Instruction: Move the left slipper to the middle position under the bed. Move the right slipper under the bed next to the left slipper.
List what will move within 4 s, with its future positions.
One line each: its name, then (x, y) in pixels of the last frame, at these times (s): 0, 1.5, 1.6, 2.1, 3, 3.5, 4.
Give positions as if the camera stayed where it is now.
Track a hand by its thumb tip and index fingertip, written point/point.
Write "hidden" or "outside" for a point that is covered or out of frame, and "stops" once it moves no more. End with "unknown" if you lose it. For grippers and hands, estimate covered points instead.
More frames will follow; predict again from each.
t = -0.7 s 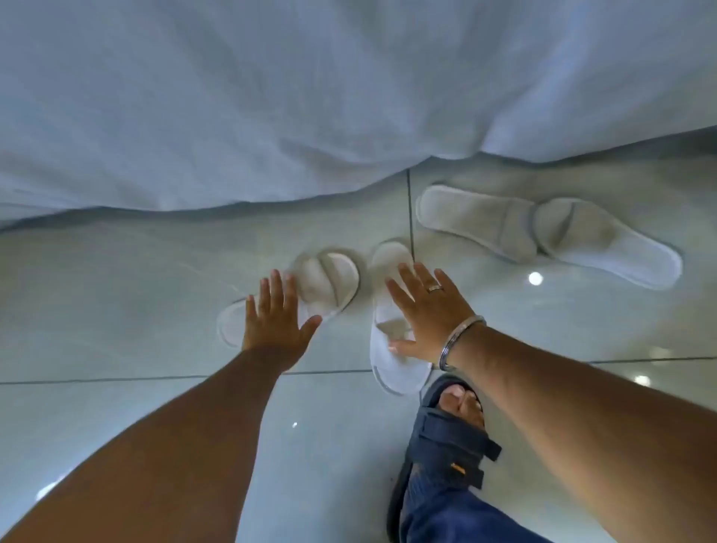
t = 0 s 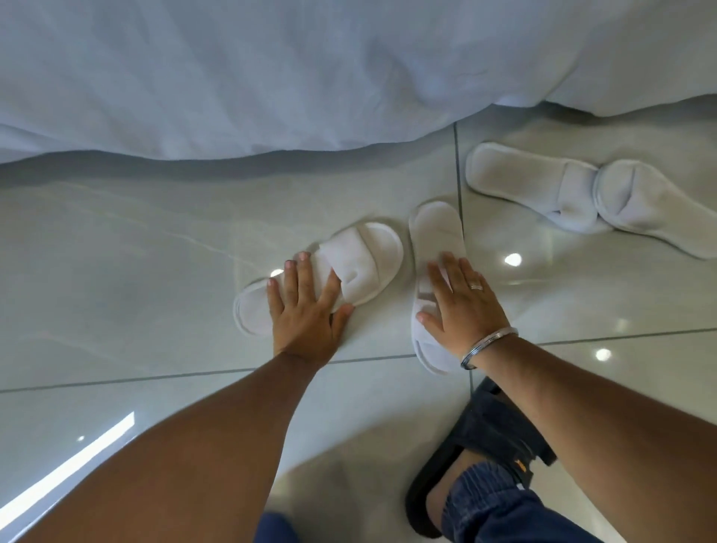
white open-toe slipper: (319, 278) (209, 293) (205, 292) (200, 292) (214, 287) hidden hidden
white open-toe slipper: (440, 287) (280, 282) (277, 281) (274, 278) (280, 258) stops
white open-toe slipper: (538, 186) (538, 186) (538, 186) (538, 186) (538, 186) (515, 178) (507, 227)
white open-toe slipper: (661, 208) (661, 208) (661, 208) (661, 208) (661, 208) (653, 206) (682, 240)
left hand: (345, 307)/(332, 277) (224, 356)/(202, 263) (219, 352)/(199, 259) (221, 353)/(199, 261) (458, 281)/(435, 210) (562, 226)/(561, 172) (539, 269)/(543, 218)
right hand: (422, 318)/(434, 267) (273, 331)/(263, 264) (269, 328)/(261, 262) (268, 327)/(259, 263) (539, 273)/(549, 209) (638, 239)/(669, 209) (654, 265)/(692, 243)

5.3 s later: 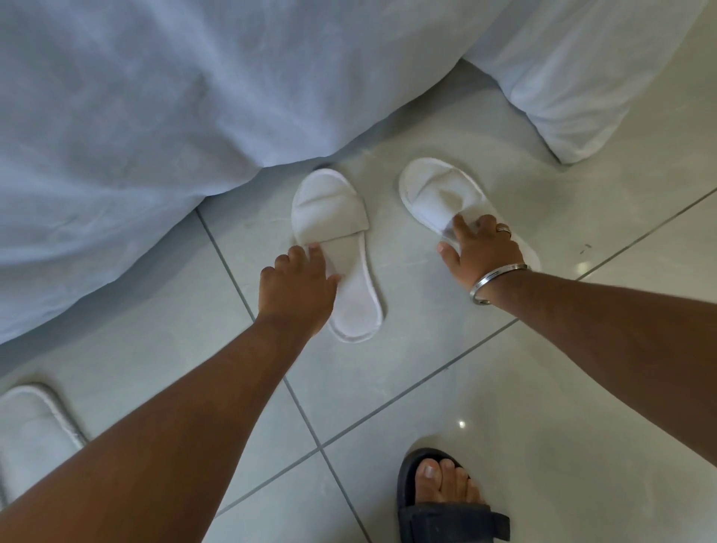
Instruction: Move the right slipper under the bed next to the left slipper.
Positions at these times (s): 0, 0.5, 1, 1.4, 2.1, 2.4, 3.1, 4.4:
white open-toe slipper: (338, 255) (352, 265) (352, 277) (403, 298) (464, 245) (469, 247) (488, 242) (441, 266)
white open-toe slipper: (466, 219) (402, 235) (411, 226) (360, 225) (397, 289) (420, 269) (444, 262) (394, 278)
left hand: (337, 276)/(308, 246) (333, 290)/(328, 273) (387, 218)/(391, 205) (346, 269)/(324, 255) (414, 328)/(401, 278) (440, 322)/(422, 257) (469, 317)/(446, 252) (186, 446)/(173, 378)
right hand: (443, 247)/(460, 216) (425, 272)/(414, 239) (388, 345)/(388, 298) (417, 285)/(420, 249) (462, 257)/(465, 223) (508, 283)/(501, 244) (508, 292)/(505, 244) (276, 399)/(235, 345)

